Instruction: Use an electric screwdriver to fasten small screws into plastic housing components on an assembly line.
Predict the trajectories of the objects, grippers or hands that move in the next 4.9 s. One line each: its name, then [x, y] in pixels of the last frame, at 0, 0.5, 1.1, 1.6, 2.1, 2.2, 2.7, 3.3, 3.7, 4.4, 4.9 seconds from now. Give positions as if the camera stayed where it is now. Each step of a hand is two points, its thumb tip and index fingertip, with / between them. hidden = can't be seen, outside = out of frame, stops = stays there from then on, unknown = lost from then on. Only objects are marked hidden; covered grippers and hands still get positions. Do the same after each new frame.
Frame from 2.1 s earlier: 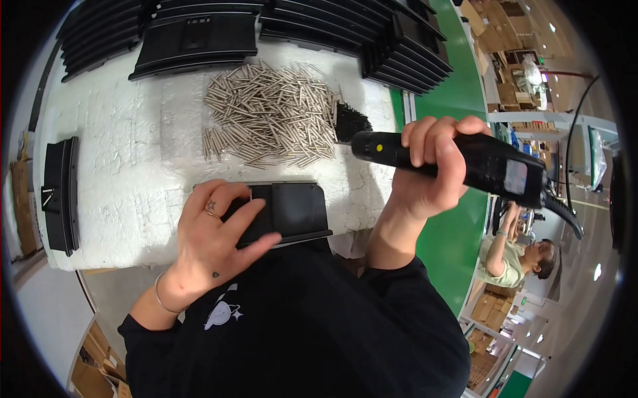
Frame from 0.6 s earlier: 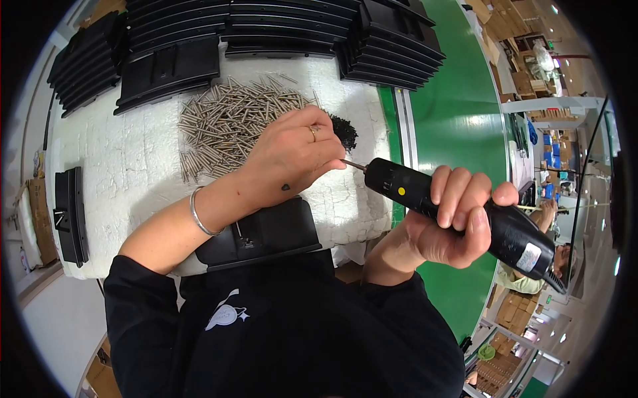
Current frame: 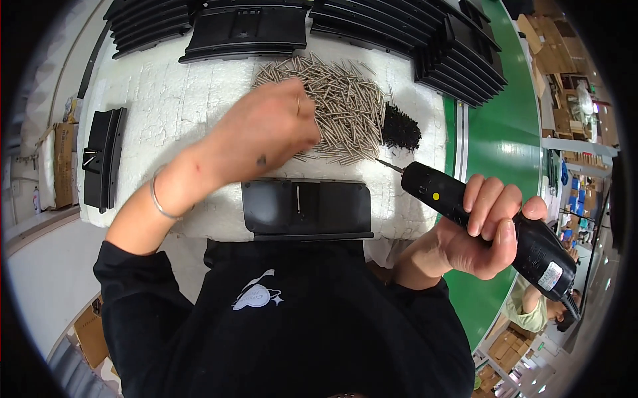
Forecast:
black electric screwdriver: [490, 221] [475, 235] [425, 247] [419, 245] [398, 252] [396, 249] [395, 239] [506, 211] [496, 192] [492, 218] [491, 378]
black plastic housing: [307, 209] [307, 209] [306, 212] [304, 213] [306, 213] [306, 212] [308, 215] [162, 141] [67, 141] [90, 153] [524, 215]
nested black plastic housings: [104, 159] [104, 159] [104, 159] [104, 159] [104, 159] [104, 159] [104, 159] [104, 159] [104, 159] [105, 160] [503, 219]
small metal spring: hidden hidden [310, 185] [309, 188] [311, 188] [311, 188] [312, 189] [193, 130] hidden hidden hidden
left hand: [303, 144]/[302, 143] [291, 169]/[294, 167] [298, 198]/[302, 187] [298, 198]/[300, 191] [303, 201]/[304, 194] [303, 201]/[304, 194] [308, 214]/[307, 201] [158, 147]/[222, 124] [89, 157]/[64, 132] [107, 199]/[89, 150] [476, 209]/[506, 175]
right hand: [507, 233]/[534, 207] [492, 252]/[523, 224] [391, 255]/[450, 228] [383, 250]/[442, 223] [340, 260]/[392, 238] [335, 254]/[383, 229] [347, 243]/[394, 199] [522, 203]/[536, 186] [508, 179]/[516, 169] [490, 207]/[504, 187] [470, 361]/[481, 367]

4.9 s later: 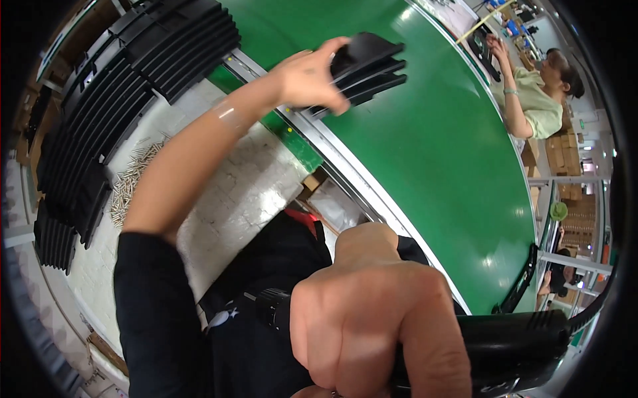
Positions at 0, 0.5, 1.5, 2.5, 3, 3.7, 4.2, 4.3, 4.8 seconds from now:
black electric screwdriver: [439, 348] [367, 359] [220, 138] [163, 235] [169, 275] [161, 259] [144, 275] [142, 274] [136, 271]
black plastic housing: [357, 58] [321, 118] hidden hidden hidden hidden hidden hidden hidden
nested black plastic housings: [364, 85] [319, 292] stops
black plastic housing: [93, 202] [93, 202] [105, 213] [187, 261] [186, 263] [186, 263] [188, 264] stops
left hand: [337, 107]/[340, 45] [194, 140]/[188, 109] [121, 253]/[92, 216] [205, 240]/[182, 222] [193, 238]/[185, 230] [166, 246]/[169, 232] [181, 261]/[174, 257] stops
right hand: [347, 340]/[358, 351] [375, 359]/[399, 370] [205, 137]/[196, 86] [182, 262]/[131, 200] [183, 320]/[150, 287] [180, 281]/[140, 241] [163, 295]/[129, 266] [160, 292]/[126, 263] [154, 285]/[120, 258]

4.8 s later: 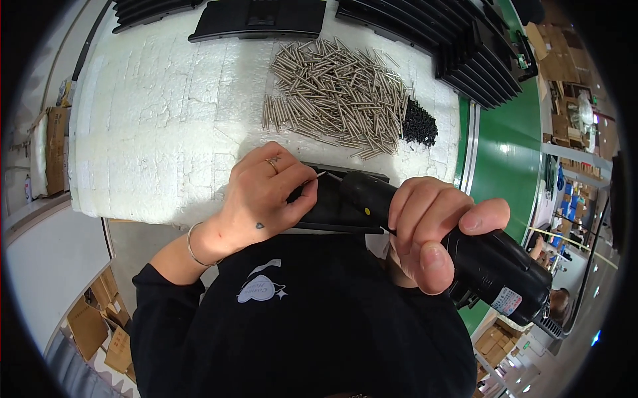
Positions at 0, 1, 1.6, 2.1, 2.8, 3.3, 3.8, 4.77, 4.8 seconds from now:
black electric screwdriver: [449, 242] [515, 204] [515, 208] [512, 272] [491, 256] [485, 254] [477, 253] [457, 251] [457, 252]
left hand: [309, 183]/[309, 178] [310, 199]/[312, 194] [371, 171]/[382, 162] [381, 187]/[389, 181] [247, 121]/[268, 114] [301, 172]/[329, 160] [316, 190]/[322, 182] stops
right hand: [410, 251]/[473, 225] [506, 193]/[532, 167] [515, 194]/[536, 177] [500, 294]/[540, 273] [486, 267]/[524, 243] [469, 265]/[523, 240] [443, 261]/[500, 239] [414, 252]/[472, 228] [411, 253]/[469, 229]

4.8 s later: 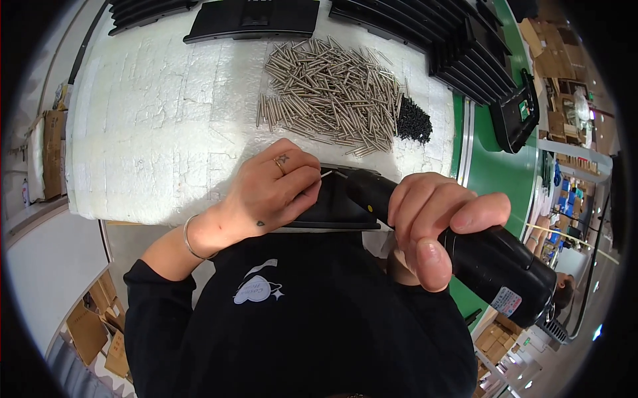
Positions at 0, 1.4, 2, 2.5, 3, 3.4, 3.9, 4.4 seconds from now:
black electric screwdriver: [453, 243] [506, 181] [511, 192] [524, 214] [524, 223] [510, 248] [496, 228] [487, 231]
black plastic housing: [321, 201] [320, 226] [305, 192] [300, 188] stops
small metal spring: [325, 174] [322, 203] hidden hidden hidden hidden hidden hidden
left hand: [309, 186]/[315, 179] [293, 251]/[313, 204] [279, 227]/[314, 175] [405, 153]/[411, 137] [413, 145]/[414, 136] [391, 175]/[404, 164] [246, 116]/[256, 113] [250, 117]/[259, 111]
right hand: [407, 245]/[464, 218] [502, 154]/[518, 145] [513, 176]/[533, 162] [533, 217]/[556, 198] [537, 232]/[563, 214] [515, 272]/[542, 255] [502, 245]/[529, 220] [490, 245]/[527, 214]

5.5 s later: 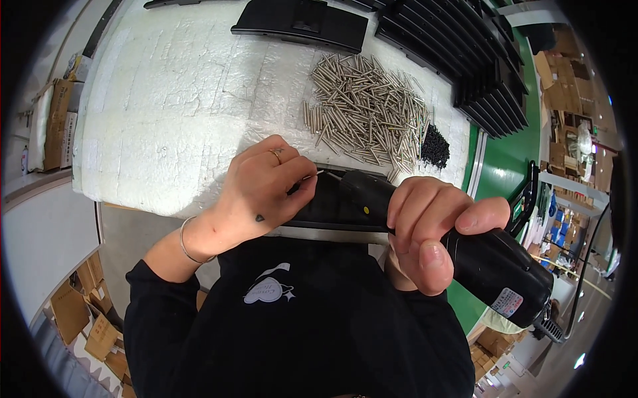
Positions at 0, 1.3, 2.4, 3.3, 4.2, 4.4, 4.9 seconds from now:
black electric screwdriver: [449, 242] [439, 242] [505, 222] [511, 275] [493, 267] [495, 266] [482, 263]
left hand: [307, 179]/[307, 174] [314, 189]/[308, 188] [323, 202]/[320, 195] [387, 207]/[399, 198] [290, 111]/[294, 106] [285, 115]/[284, 113] [310, 171]/[317, 159]
right hand: [408, 249]/[469, 222] [382, 250]/[428, 236] [502, 204]/[514, 195] [519, 300]/[547, 279] [492, 282]/[522, 261] [492, 279]/[522, 258] [472, 278]/[519, 250]

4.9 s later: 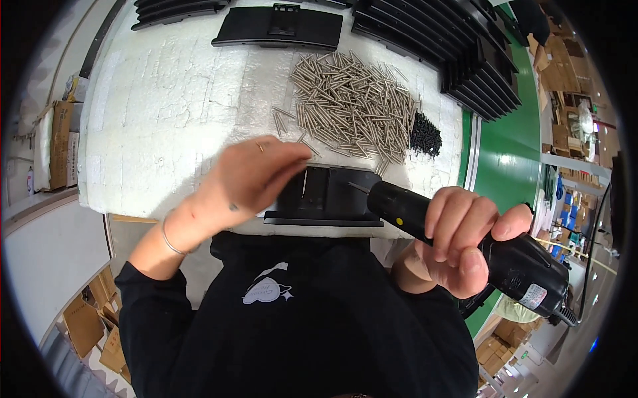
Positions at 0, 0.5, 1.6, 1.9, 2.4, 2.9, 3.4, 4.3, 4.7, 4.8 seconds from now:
black electric screwdriver: [473, 244] [451, 233] [432, 221] [463, 284] [470, 360] [480, 358] [507, 302] [515, 215] [524, 262] [509, 262]
black plastic housing: [323, 196] [324, 200] [318, 198] [316, 195] [117, 107] [114, 96] [129, 91] [129, 91] [129, 91] hidden
black plastic housing: [279, 28] [279, 28] [279, 28] [279, 28] [279, 28] [279, 28] [282, 23] [371, 208] [431, 270] [431, 270]
left hand: [297, 168]/[301, 155] [305, 181]/[309, 173] [309, 186]/[313, 179] [314, 223]/[334, 174] [116, 130]/[115, 95] [130, 105]/[107, 74] [265, 47]/outside [370, 199]/[386, 162] [382, 168]/[399, 165] [377, 166]/[396, 162]
right hand: [462, 261]/[513, 225] [414, 243]/[473, 215] [357, 226]/[408, 194] [466, 335]/[491, 311] outside outside [499, 342]/[535, 325] [522, 211]/[537, 192] [507, 254]/[532, 228] [495, 247]/[521, 224]

